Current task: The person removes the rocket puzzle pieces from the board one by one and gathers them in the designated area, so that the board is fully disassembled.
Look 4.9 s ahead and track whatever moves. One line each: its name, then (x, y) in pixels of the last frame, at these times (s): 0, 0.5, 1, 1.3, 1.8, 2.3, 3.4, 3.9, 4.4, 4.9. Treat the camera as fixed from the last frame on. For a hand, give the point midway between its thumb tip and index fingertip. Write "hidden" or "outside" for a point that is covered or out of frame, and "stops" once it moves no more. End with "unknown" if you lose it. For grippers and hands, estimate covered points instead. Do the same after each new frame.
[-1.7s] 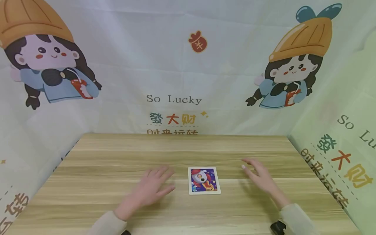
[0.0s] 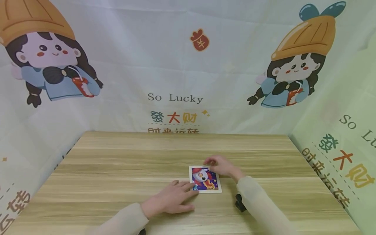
right hand: (200, 163) (194, 165) (190, 167) (190, 167) (191, 167) (191, 168) (189, 168) (190, 167) (191, 165) (192, 164)

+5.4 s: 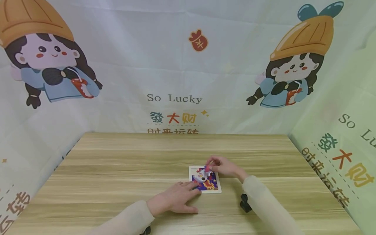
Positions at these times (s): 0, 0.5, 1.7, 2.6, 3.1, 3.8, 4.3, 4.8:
red corner puzzle piece: (208, 168) (219, 169) (225, 167) hidden hidden hidden hidden hidden
right hand: (202, 163) (212, 163) (219, 162) (211, 163) (201, 167) (196, 168) stops

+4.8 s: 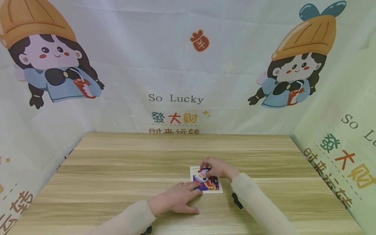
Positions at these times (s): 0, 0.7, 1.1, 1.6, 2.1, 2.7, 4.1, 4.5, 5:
red, white and purple puzzle piece: (204, 170) (204, 170) (204, 170) (204, 170) (206, 168) (220, 167) (241, 167) stops
right hand: (197, 169) (198, 167) (199, 167) (200, 166) (203, 164) (216, 163) (236, 162) (235, 162) (234, 164)

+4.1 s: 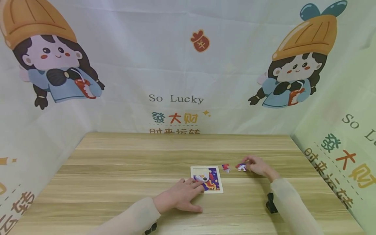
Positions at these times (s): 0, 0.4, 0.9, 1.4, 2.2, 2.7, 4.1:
right hand: (236, 162) (236, 162) (234, 164) (227, 163) (206, 167) stops

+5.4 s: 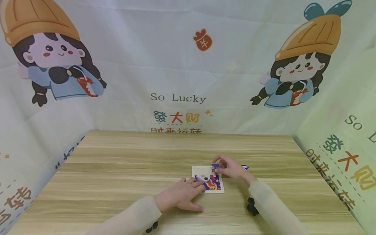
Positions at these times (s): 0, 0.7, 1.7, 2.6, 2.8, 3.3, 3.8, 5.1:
purple corner puzzle piece: (216, 167) (230, 165) (254, 167) (258, 167) (258, 167) hidden hidden (258, 168)
right hand: (208, 163) (222, 161) (245, 162) (249, 163) (249, 163) (245, 160) (229, 162) (205, 168)

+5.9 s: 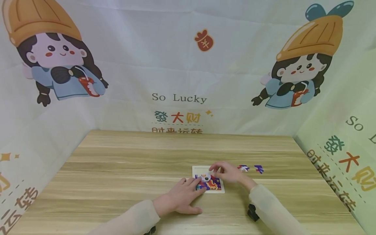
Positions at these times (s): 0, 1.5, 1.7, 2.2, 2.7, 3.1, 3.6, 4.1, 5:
white and purple edge puzzle piece: (200, 177) (200, 178) (200, 177) (201, 177) (208, 174) (221, 175) (231, 180) (232, 181) (233, 183)
right hand: (205, 169) (199, 171) (198, 171) (199, 171) (206, 168) (217, 169) (227, 173) (228, 174) (217, 171)

